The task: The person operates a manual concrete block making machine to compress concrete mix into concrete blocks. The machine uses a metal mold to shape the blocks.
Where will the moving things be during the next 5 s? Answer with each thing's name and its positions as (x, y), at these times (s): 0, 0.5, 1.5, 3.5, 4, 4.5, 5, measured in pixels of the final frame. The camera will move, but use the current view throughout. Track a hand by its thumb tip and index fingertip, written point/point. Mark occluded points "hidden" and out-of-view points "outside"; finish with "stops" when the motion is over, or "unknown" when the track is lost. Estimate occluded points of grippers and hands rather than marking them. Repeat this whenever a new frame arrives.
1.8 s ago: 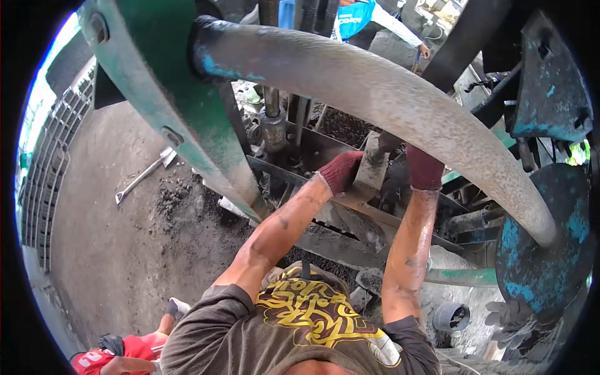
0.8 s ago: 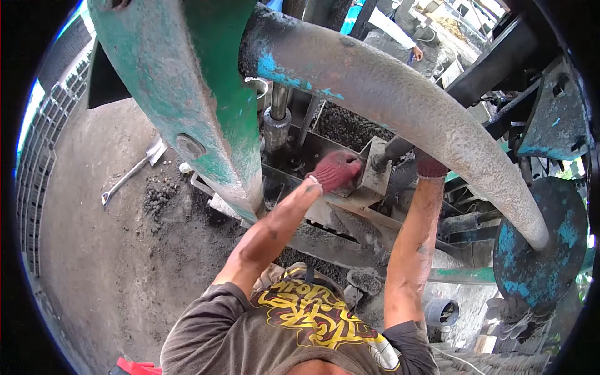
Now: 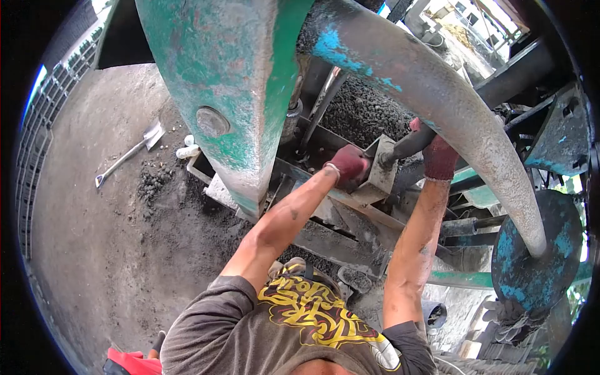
left hand: (360, 169)/(360, 166) (372, 180)/(383, 166) (377, 172)/(380, 160) (378, 176)/(384, 160) (371, 179)/(386, 170) (368, 176)/(377, 165) (382, 166)/(387, 160)
right hand: (425, 129)/(433, 122) (426, 123)/(434, 117) (453, 146)/(445, 128) (457, 140)/(450, 115) (457, 132)/(452, 113) (447, 145)/(457, 137) (428, 130)/(437, 121)

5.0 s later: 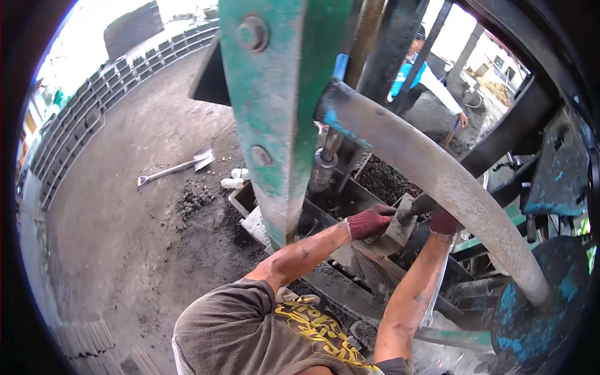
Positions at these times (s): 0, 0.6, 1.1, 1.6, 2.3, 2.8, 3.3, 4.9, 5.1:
right hand: (450, 191)/(458, 182) (443, 183)/(454, 174) (445, 173)/(439, 168) (441, 176)/(441, 169) (439, 177)/(445, 168) (447, 173)/(455, 168) (445, 165)/(452, 159) unknown

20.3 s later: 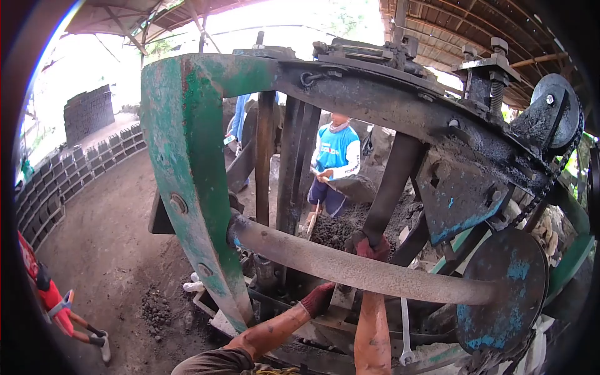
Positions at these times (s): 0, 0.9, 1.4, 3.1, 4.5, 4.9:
silver combination wrench: (405, 325) (405, 325) (405, 325) (405, 325) hidden (368, 350)
left hand: (340, 283)/(349, 282) (338, 278)/(347, 278) (335, 282)/(340, 278) (349, 268)/(347, 254) unknown

